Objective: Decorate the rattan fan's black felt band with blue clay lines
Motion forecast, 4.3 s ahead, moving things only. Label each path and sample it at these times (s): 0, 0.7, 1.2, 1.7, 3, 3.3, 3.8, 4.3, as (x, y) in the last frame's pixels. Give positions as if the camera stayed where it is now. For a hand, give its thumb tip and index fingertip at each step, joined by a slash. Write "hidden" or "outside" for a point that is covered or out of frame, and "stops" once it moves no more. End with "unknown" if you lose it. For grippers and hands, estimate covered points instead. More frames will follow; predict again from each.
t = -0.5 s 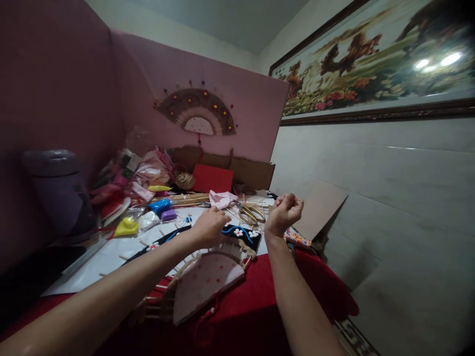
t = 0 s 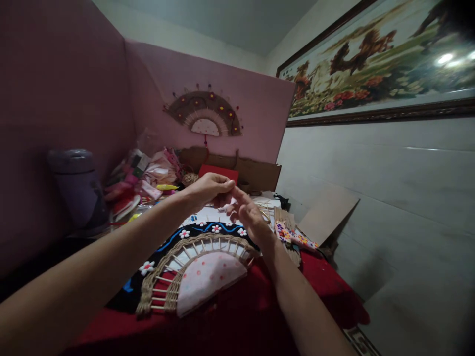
thin thread with needle: (233, 190) (235, 208) (236, 197) (242, 206) (235, 208) stops
left hand: (241, 183)/(235, 197) (232, 222)/(229, 218) (235, 172)/(233, 188) (199, 225)/(199, 231) (199, 229)/(198, 234) (205, 222)/(200, 227) (194, 224)/(189, 228) (192, 223)/(188, 228)
right hand: (242, 205)/(230, 196) (249, 199)/(242, 209) (223, 230)/(216, 217) (257, 195)/(255, 208) (241, 202)/(236, 215) stops

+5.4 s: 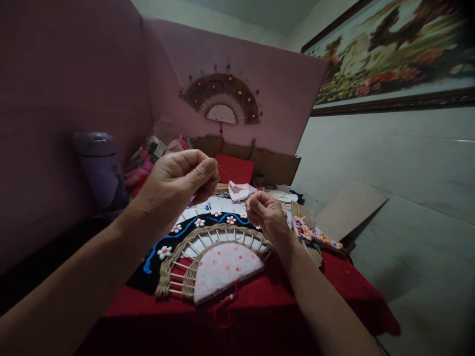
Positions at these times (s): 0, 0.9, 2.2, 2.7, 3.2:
thin thread with needle: (241, 195) (260, 195) hidden hidden (274, 212)
left hand: (226, 165)/(213, 184) (269, 198)/(256, 205) unknown
right hand: (251, 198)/(255, 207) (267, 219)/(249, 220) (249, 321)/(252, 324) unknown

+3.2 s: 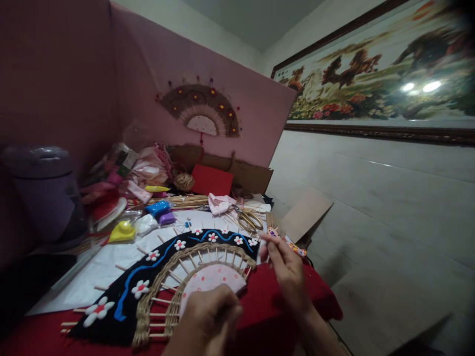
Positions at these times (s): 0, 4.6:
right hand: (268, 248)/(258, 241) (258, 242)/(254, 231)

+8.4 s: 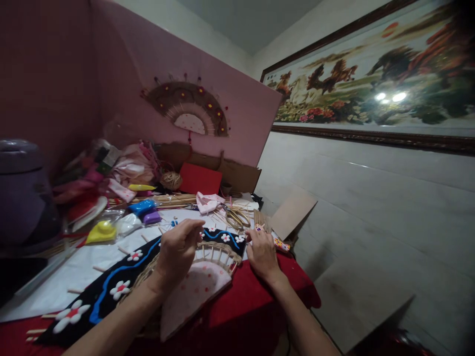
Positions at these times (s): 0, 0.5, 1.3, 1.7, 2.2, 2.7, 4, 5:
thin thread with needle: (204, 222) (203, 221) (205, 223) (191, 218) (199, 226) (201, 228) stops
small white bead: hidden hidden (206, 222) (196, 217) (199, 227) (202, 233) stops
left hand: (197, 230)/(206, 225) (196, 229)/(204, 225) (205, 229)/(206, 228) (188, 218)/(188, 225) (200, 227)/(202, 234) (205, 231)/(207, 235) (203, 228)/(205, 231) (203, 232)/(204, 239)
right hand: (252, 243)/(245, 235) (256, 239)/(253, 232) (207, 223)/(209, 218) (199, 216)/(197, 216) (201, 224)/(200, 229) (203, 227)/(202, 230) stops

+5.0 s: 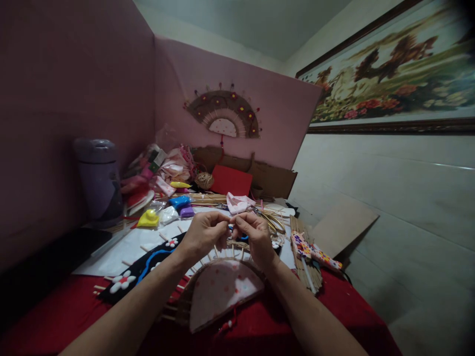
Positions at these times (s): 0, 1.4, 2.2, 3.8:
left hand: (233, 223)/(234, 231) (233, 218)/(230, 224) (231, 227)/(233, 235) (220, 214)/(219, 220)
right hand: (236, 218)/(230, 223) (241, 212)/(237, 217) (238, 214)/(239, 221) (242, 212)/(243, 218)

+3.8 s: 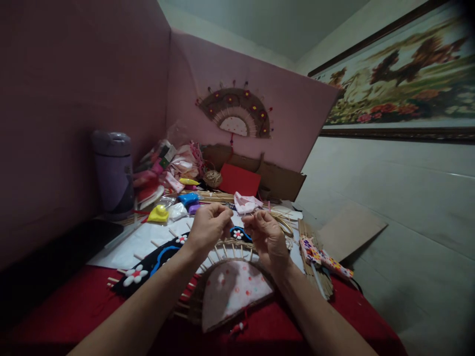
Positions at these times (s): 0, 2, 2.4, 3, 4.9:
thin thread with needle: (239, 215) (266, 210) (269, 212) (224, 207) (218, 248)
small white bead: hidden hidden (244, 323) (189, 204) hidden
right hand: (256, 213)/(255, 219) (271, 209)/(261, 215) (270, 207)/(264, 224) (254, 217)/(250, 223) (274, 293)/(272, 290)

